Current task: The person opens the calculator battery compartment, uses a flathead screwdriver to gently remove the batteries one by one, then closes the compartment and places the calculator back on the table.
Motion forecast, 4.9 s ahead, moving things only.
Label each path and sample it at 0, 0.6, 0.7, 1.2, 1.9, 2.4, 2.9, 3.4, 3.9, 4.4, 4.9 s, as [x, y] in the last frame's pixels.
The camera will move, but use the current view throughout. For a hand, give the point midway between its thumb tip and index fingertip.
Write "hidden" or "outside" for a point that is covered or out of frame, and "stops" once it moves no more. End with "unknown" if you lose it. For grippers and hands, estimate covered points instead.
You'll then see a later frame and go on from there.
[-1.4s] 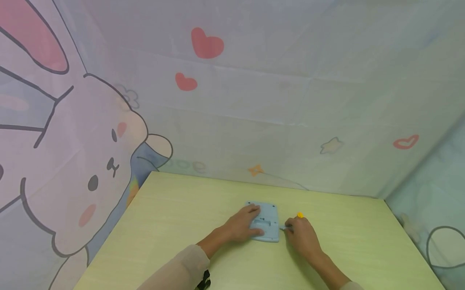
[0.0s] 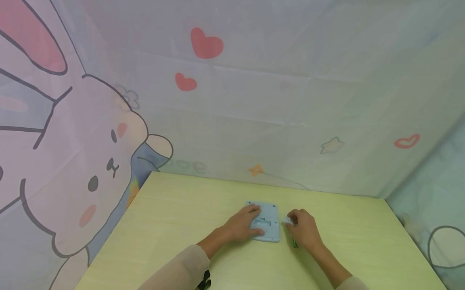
light blue battery cover: [288, 221] [288, 220] [288, 220] [284, 219] [278, 218] [275, 218] [271, 217] [267, 217] [265, 218] stops
right hand: [282, 216] [282, 216] [281, 216] [276, 214] [272, 214] [271, 213] [268, 214] [265, 214] [262, 215] stops

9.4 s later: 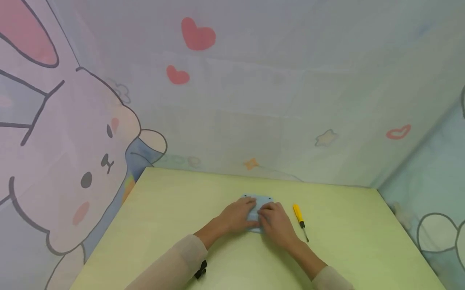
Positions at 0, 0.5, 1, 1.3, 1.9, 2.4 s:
left hand: [255, 208] [248, 201] [240, 203] stops
right hand: [255, 212] [262, 206] [269, 207] stops

